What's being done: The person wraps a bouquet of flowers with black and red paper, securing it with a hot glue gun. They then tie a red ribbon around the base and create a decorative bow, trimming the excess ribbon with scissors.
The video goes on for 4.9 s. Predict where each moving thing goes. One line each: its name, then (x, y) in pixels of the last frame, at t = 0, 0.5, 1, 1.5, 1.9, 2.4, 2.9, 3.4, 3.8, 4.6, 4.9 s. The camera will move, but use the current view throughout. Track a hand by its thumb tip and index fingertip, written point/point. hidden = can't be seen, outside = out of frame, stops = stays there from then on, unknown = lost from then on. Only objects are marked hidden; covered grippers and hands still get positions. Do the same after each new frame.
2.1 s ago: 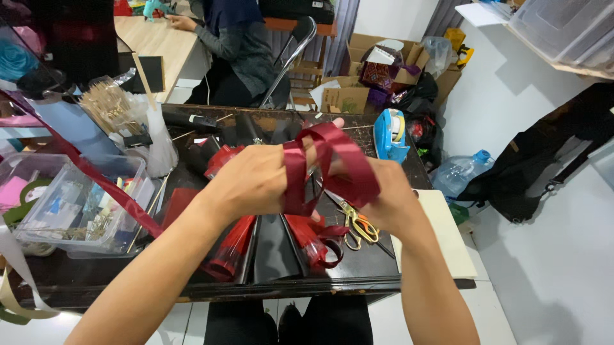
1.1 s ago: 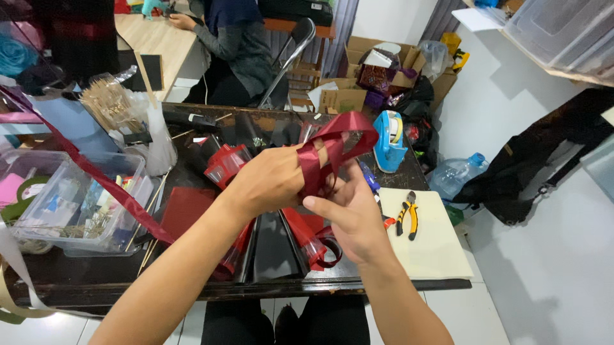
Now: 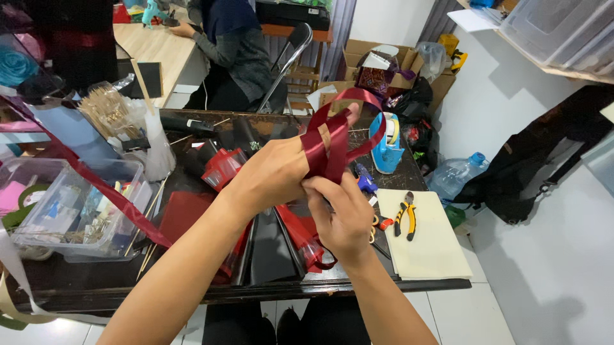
dark red satin bow ribbon: (332, 144) (322, 145) (321, 144) (306, 164) (302, 164) (297, 169) (296, 156) (292, 161) (317, 175) (312, 170) (307, 169)
left hand: (314, 175)/(315, 164) (310, 174)/(315, 160) (304, 169)/(309, 159) (291, 165)/(301, 154) (288, 168)/(319, 124) (318, 210)/(316, 128) (328, 163)/(312, 109) (298, 172)/(313, 122) (337, 191)/(341, 158) (323, 177)/(328, 148) (314, 174)/(324, 145)
right hand: (311, 185)/(304, 183) (316, 201)/(316, 203) (305, 196)/(301, 188) (309, 239)/(315, 232) (349, 258)/(351, 247) (410, 161)/(392, 174) (290, 212)/(301, 212) (320, 210)/(320, 210) (346, 170)/(340, 174) (319, 181)/(326, 171) (316, 192)/(308, 193)

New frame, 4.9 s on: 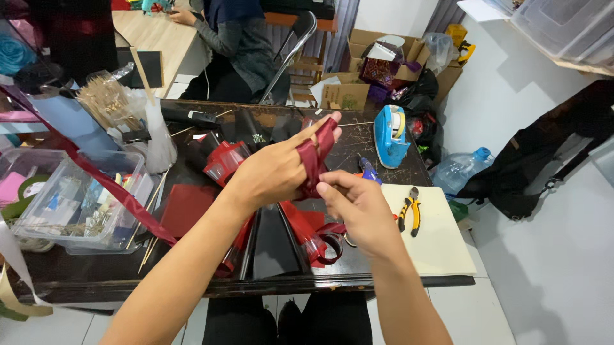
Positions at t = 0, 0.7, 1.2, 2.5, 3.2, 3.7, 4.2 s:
dark red satin bow ribbon: (313, 165) (313, 165) (319, 164) (295, 175) (300, 192) (298, 210) (305, 215)
left hand: (320, 170)/(331, 140) (315, 193)/(328, 132) (308, 204)/(318, 130) (305, 224)/(308, 144) (296, 215)/(325, 153) (314, 243)/(317, 183) (317, 238)/(312, 214)
right hand: (322, 188)/(314, 189) (331, 198)/(332, 187) (397, 156)/(386, 160) (324, 183)/(309, 171) (308, 201)/(308, 202) (336, 182)/(331, 177) (334, 176)/(326, 175)

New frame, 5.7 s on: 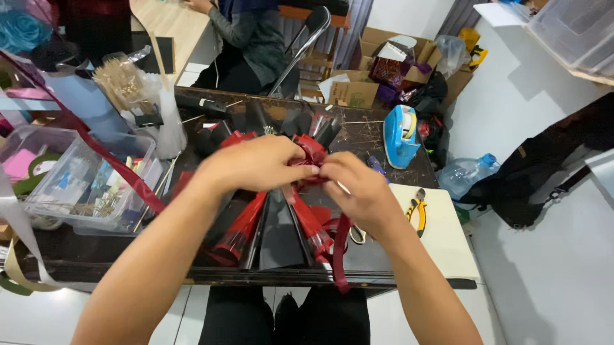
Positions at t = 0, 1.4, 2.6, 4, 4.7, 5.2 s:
dark red satin bow ribbon: (312, 169) (310, 218) (338, 222) (329, 225) (321, 225) (335, 205)
left hand: (310, 172)/(297, 184) (281, 203)/(289, 181) (301, 222)/(309, 207) (289, 164)/(292, 206) (266, 154)/(297, 180) (331, 202)/(331, 186)
right hand: (325, 176)/(316, 171) (356, 228)/(334, 198) (393, 228)/(395, 201) (393, 228)/(396, 209) (361, 232)/(354, 214) (361, 205)/(359, 193)

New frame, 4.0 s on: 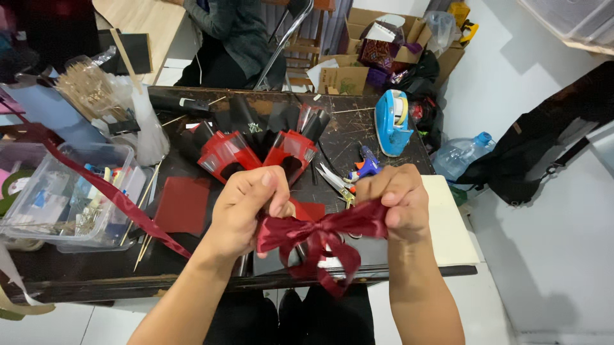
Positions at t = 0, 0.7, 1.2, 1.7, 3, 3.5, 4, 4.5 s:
dark red satin bow ribbon: (319, 228) (311, 229) (326, 205) (321, 161) (305, 182) (302, 164) (304, 177) (314, 165)
left hand: (272, 166)/(279, 211) (244, 158)/(282, 182) (320, 204)/(320, 185) (314, 170)/(319, 164) (293, 191)/(301, 151) (207, 114)/(283, 121) (296, 183)/(305, 170) (299, 174)/(305, 155)
right hand: (388, 225)/(390, 206) (355, 232)/(346, 213) (353, 203)/(350, 191) (337, 171)/(333, 149) (346, 168)/(333, 158) (319, 176)/(323, 152) (321, 192)/(323, 153) (331, 189)/(335, 132)

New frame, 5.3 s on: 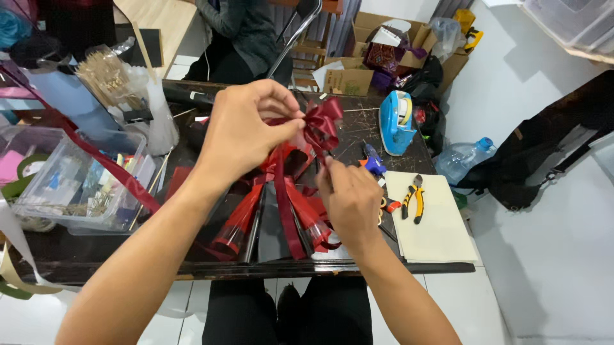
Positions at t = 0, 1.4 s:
dark red satin bow ribbon: (309, 127) (247, 162)
left hand: (302, 128)/(299, 108) (242, 167)/(237, 140)
right hand: (327, 164)/(327, 162) (317, 197)/(319, 182)

